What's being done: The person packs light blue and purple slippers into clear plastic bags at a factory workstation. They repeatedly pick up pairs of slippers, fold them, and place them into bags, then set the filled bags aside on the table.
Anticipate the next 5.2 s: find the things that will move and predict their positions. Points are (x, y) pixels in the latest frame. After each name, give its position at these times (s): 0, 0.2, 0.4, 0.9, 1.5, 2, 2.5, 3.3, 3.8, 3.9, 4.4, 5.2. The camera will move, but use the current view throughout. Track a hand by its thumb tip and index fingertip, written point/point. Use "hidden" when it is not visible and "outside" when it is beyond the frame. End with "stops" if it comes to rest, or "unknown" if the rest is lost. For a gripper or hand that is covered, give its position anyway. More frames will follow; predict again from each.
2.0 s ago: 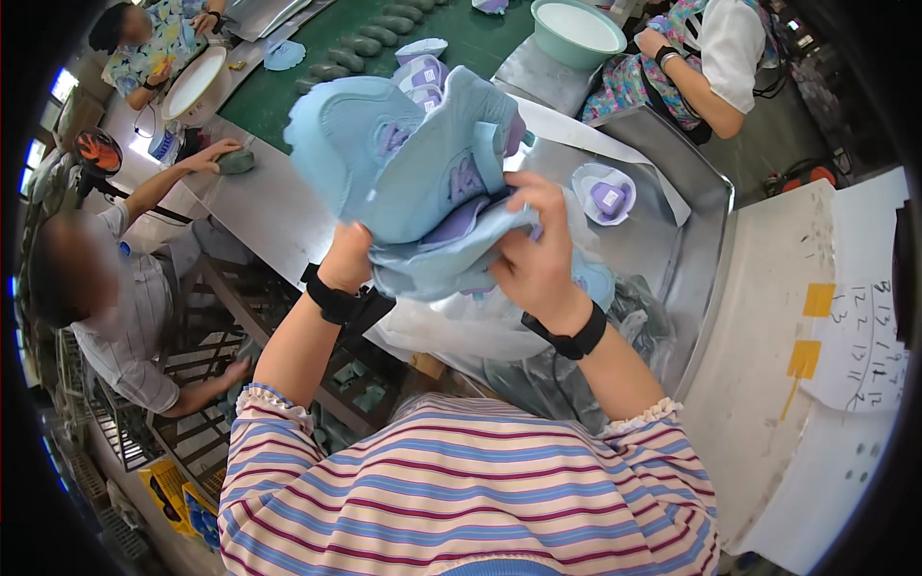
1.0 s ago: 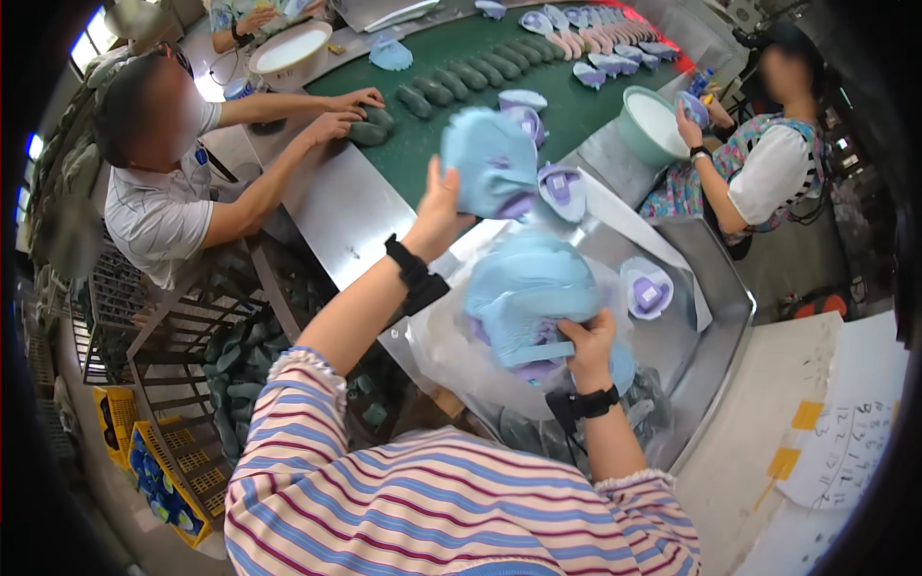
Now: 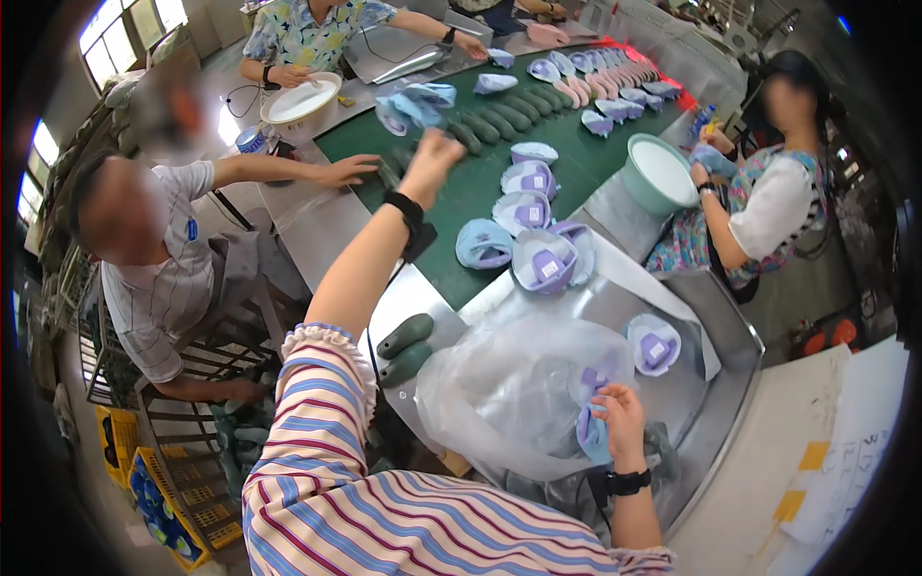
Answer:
stack of light blue shoe uppers: (415, 107) (371, 126) (371, 126) (371, 126) (371, 126) (371, 126) (371, 126) (371, 126) hidden hidden hidden hidden
light blue and purple shoe upper: (595, 429) (596, 426) (599, 410) (600, 412) (616, 423) (572, 441) (591, 423) hidden hidden hidden hidden hidden
light blue and purple shoe upper: (595, 374) (595, 374) (595, 374) (595, 374) (559, 345) (512, 398) (565, 436) hidden hidden hidden hidden hidden
empty clear plastic bag: (511, 392) (511, 392) (511, 392) (511, 392) (545, 379) (538, 353) (538, 353) (530, 387) (620, 450) (664, 490) outside outside
left hand: (466, 152)/(453, 144) (564, 322)/(567, 318) (538, 405)/(557, 386) (597, 352)/(603, 348) (578, 323)/(584, 325) (546, 447)/(559, 419) (570, 408)/(560, 403) (467, 371)/(466, 330) (518, 463)/(566, 421) (498, 499)/(564, 475) outside outside
right hand: (610, 398)/(611, 387) (605, 404)/(598, 403) (610, 407)/(620, 388) (597, 428)/(626, 393) (650, 417)/(644, 400) (607, 374)/(601, 365) (617, 391)/(616, 375) (604, 372)/(621, 358) (724, 497)/(744, 478) (748, 535)/(768, 518) outside outside

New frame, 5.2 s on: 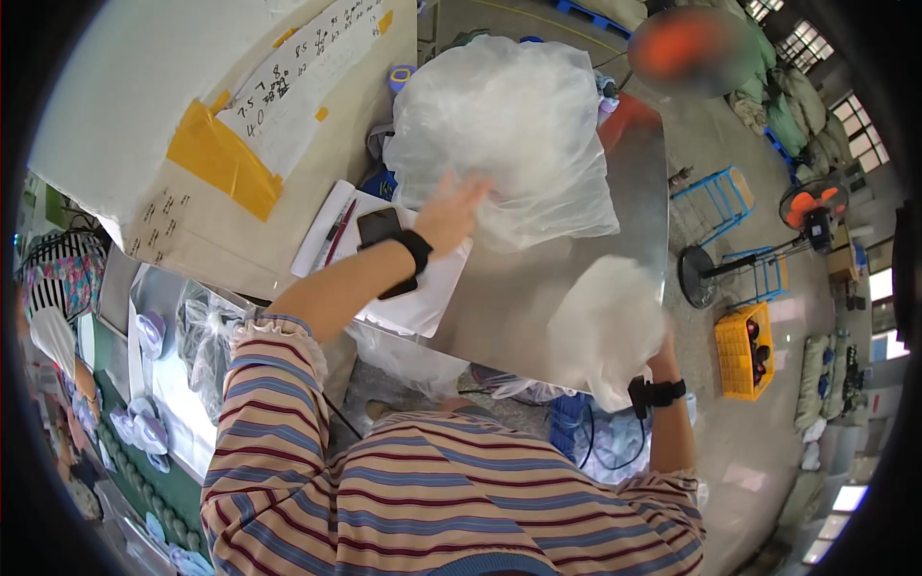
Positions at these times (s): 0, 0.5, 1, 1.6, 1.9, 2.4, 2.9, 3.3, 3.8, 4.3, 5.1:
empty clear plastic bag: (608, 328) (569, 320) (623, 149) hidden hidden hidden hidden hidden hidden hidden hidden
bundle of empty plastic bags: (501, 137) (513, 133) (550, 78) (582, 160) (626, 195) (548, 163) (639, 191) (619, 193) (619, 193) (619, 193) hidden
clear bag of blue shoe uppers: hidden hidden hidden hidden hidden (627, 449) (627, 449) (627, 449) (632, 446) (734, 447) outside
clear bag of blue shoe uppers: hidden hidden hidden hidden hidden (706, 429) (681, 410) (719, 438) (714, 519) (800, 487) (198, 437)
left hand: (475, 220)/(489, 199) (501, 181)/(498, 175) (598, 186)/(579, 190) (600, 240)/(609, 236) (545, 231)/(554, 221) (525, 195)/(528, 190) (702, 293)/(711, 290) (629, 443)/(649, 437) (640, 454)/(634, 450) (743, 479)/(736, 473) outside
right hand: (635, 314)/(624, 297) (575, 289)/(555, 269) (569, 102)/(567, 89) (618, 162)/(620, 148) (593, 189)/(594, 175) (653, 411)/(662, 399) (648, 419)/(658, 429) (712, 464)/(712, 462) (728, 547)/(731, 543) (813, 526)/(823, 513) unknown

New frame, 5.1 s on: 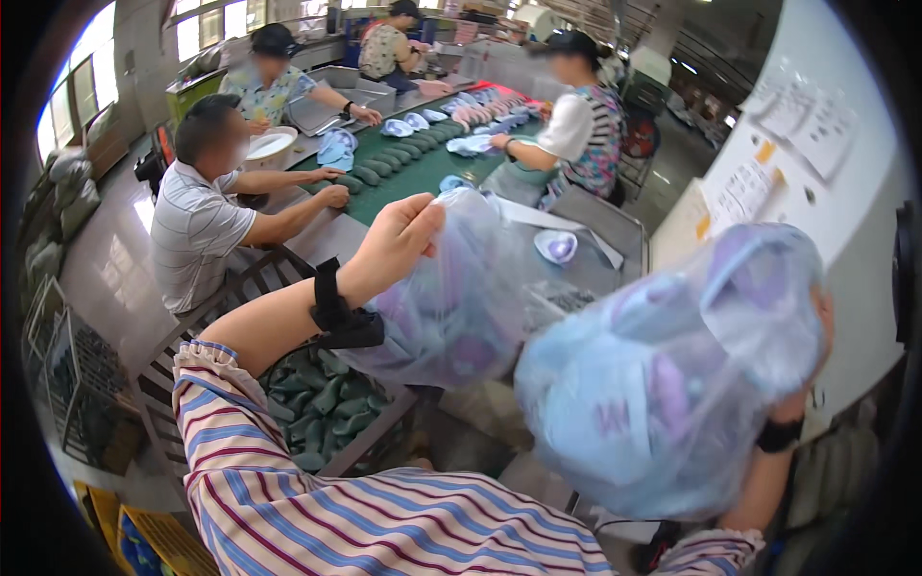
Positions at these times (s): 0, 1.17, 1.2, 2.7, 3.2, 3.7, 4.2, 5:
clear bag of blue shoe uppers: (439, 295) (479, 268) (478, 265) (515, 215) (468, 235) (478, 233) (486, 232) (480, 240)
clear bag of blue shoe uppers: (670, 374) (570, 215) stops
left hand: (453, 204)/(450, 228) (476, 298)/(479, 277) (465, 281)/(462, 254) (498, 203)/(504, 196) (465, 204)/(459, 205) (474, 217)/(477, 199) (493, 222)/(477, 223) (419, 209)/(414, 197)
right hand: (807, 302)/(801, 287) (534, 269)/(537, 254) (527, 275)/(532, 254) (574, 168)/(583, 136) (465, 243)/(469, 230) (494, 205)/(488, 211) (503, 207)/(505, 208) (532, 212)/(530, 213)

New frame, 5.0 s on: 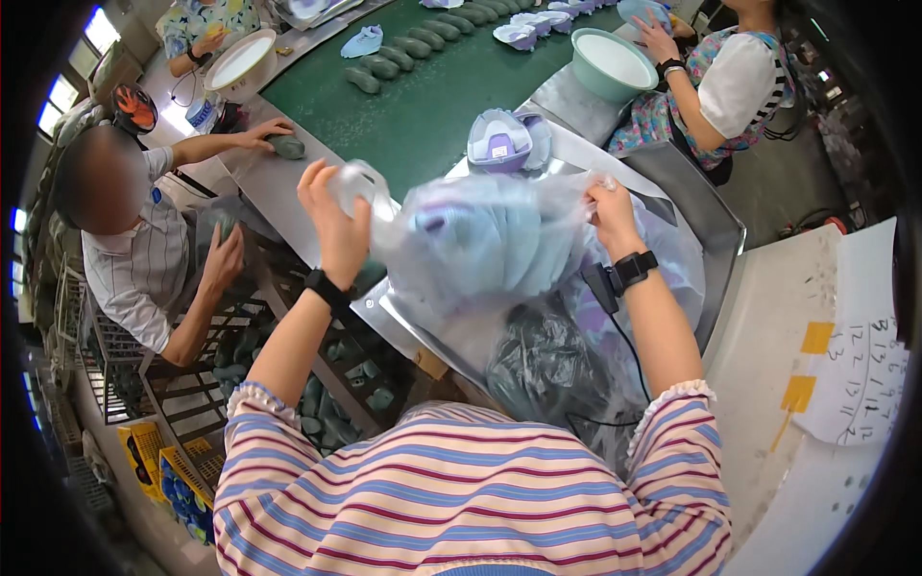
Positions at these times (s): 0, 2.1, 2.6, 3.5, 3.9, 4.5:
clear bag of blue shoe uppers: (483, 248) (469, 254) (482, 253) (504, 271) (487, 265) (487, 265)
stack of light blue shoe uppers: hidden (473, 250) (492, 232) (437, 240) (431, 166) (426, 145)
left hand: (374, 202)/(363, 184) (393, 357)/(408, 344) (457, 257)/(525, 210) (415, 228)/(425, 200) (411, 172)/(403, 137) (384, 147)/(397, 118)
right hand: (586, 182)/(583, 182) (541, 263)/(528, 238) (565, 258)/(559, 227) (543, 214)/(538, 207) (518, 170)/(520, 143) (484, 203)/(495, 155)

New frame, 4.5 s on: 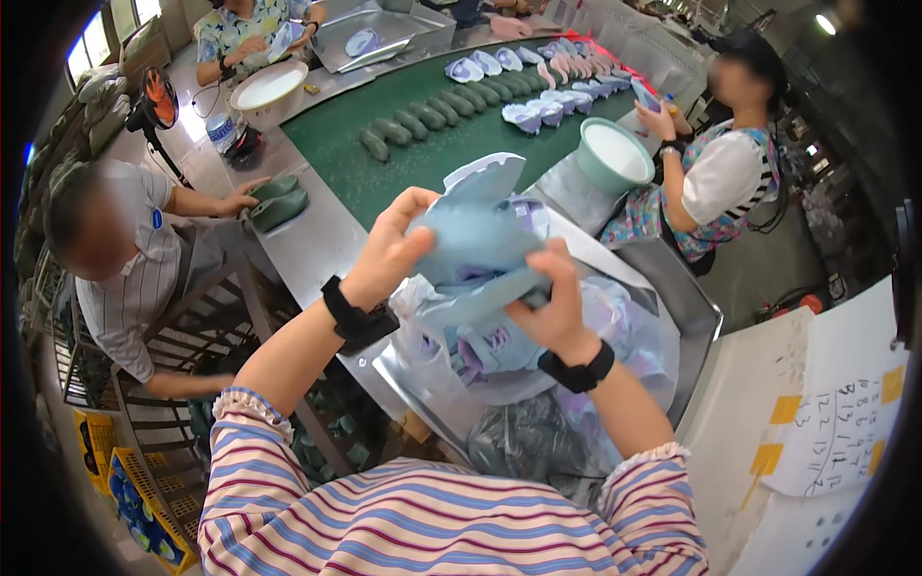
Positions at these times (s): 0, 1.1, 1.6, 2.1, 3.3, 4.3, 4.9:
stack of light blue shoe uppers: (473, 242) (329, 107) (339, 124) (339, 124) hidden hidden hidden
light blue and purple shoe upper: hidden (497, 334) (503, 334) (539, 399) (543, 262) hidden hidden
stack of light blue shoe uppers: hidden hidden hidden (513, 331) (463, 228) (437, 233) (369, 93)
left hand: (437, 237)/(444, 207) (371, 108)/(376, 104) (482, 330)/(491, 286) (499, 325)/(536, 296) (447, 225)/(455, 222) (424, 198)/(424, 203) (491, 333)/(495, 307)
right hand: (506, 296)/(528, 260) (533, 342)/(525, 330) (532, 335)/(542, 307) (573, 408)/(566, 387) (494, 294)/(516, 285) (536, 331)/(533, 325) (547, 366)/(553, 311)

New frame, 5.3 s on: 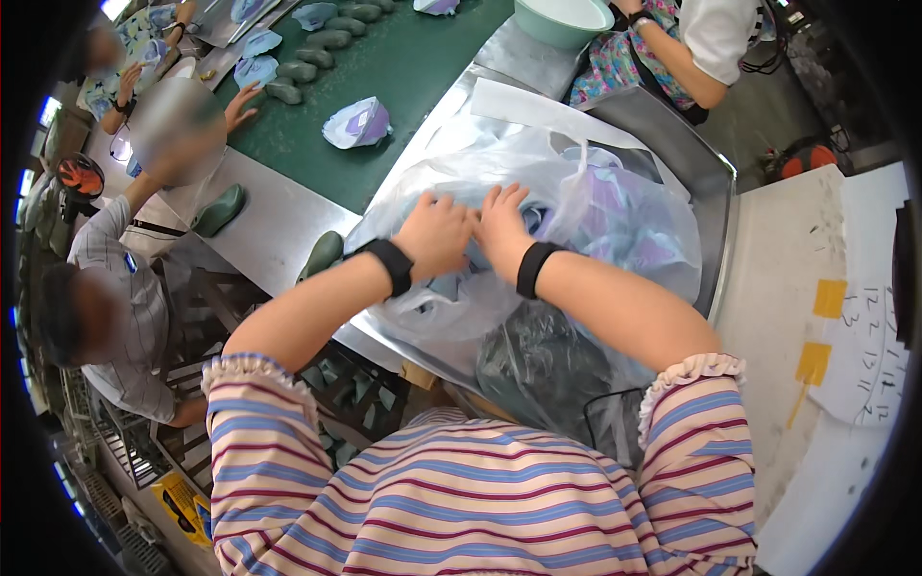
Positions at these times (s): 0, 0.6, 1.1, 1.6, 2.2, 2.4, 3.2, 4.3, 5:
clear bag of blue shoe uppers: (461, 252) (461, 252) (461, 252) (440, 256) (420, 266) (427, 243) (439, 266) (405, 259) (405, 259)
light blue and purple shoe upper: (468, 230) (454, 197) (344, 180) (355, 99) (355, 99) (355, 99) (355, 99) hidden hidden
light blue and purple shoe upper: (526, 220) (503, 202) (508, 132) (453, 105) (402, 84) (402, 84) hidden hidden hidden
stack of light blue shoe uppers: hidden hidden (444, 257) (444, 257) (396, 259) (418, 251) (481, 201) (306, 174) (336, 117)
left hand: (454, 271)/(451, 234) (484, 270)/(476, 187) (300, 225)/(344, 177) (387, 155)/(408, 143) (356, 302)/(329, 241) (332, 294)/(325, 251) (403, 297)/(404, 228) (322, 198)/(321, 158) (296, 132)/(290, 104)
right hand: (491, 250)/(476, 210) (485, 231)/(475, 136) (513, 212)/(519, 126) (437, 124)/(425, 101) (391, 246)/(410, 196) (436, 243)/(431, 197) (526, 212)/(505, 148) (311, 143)/(329, 122) (397, 99)/(393, 57)

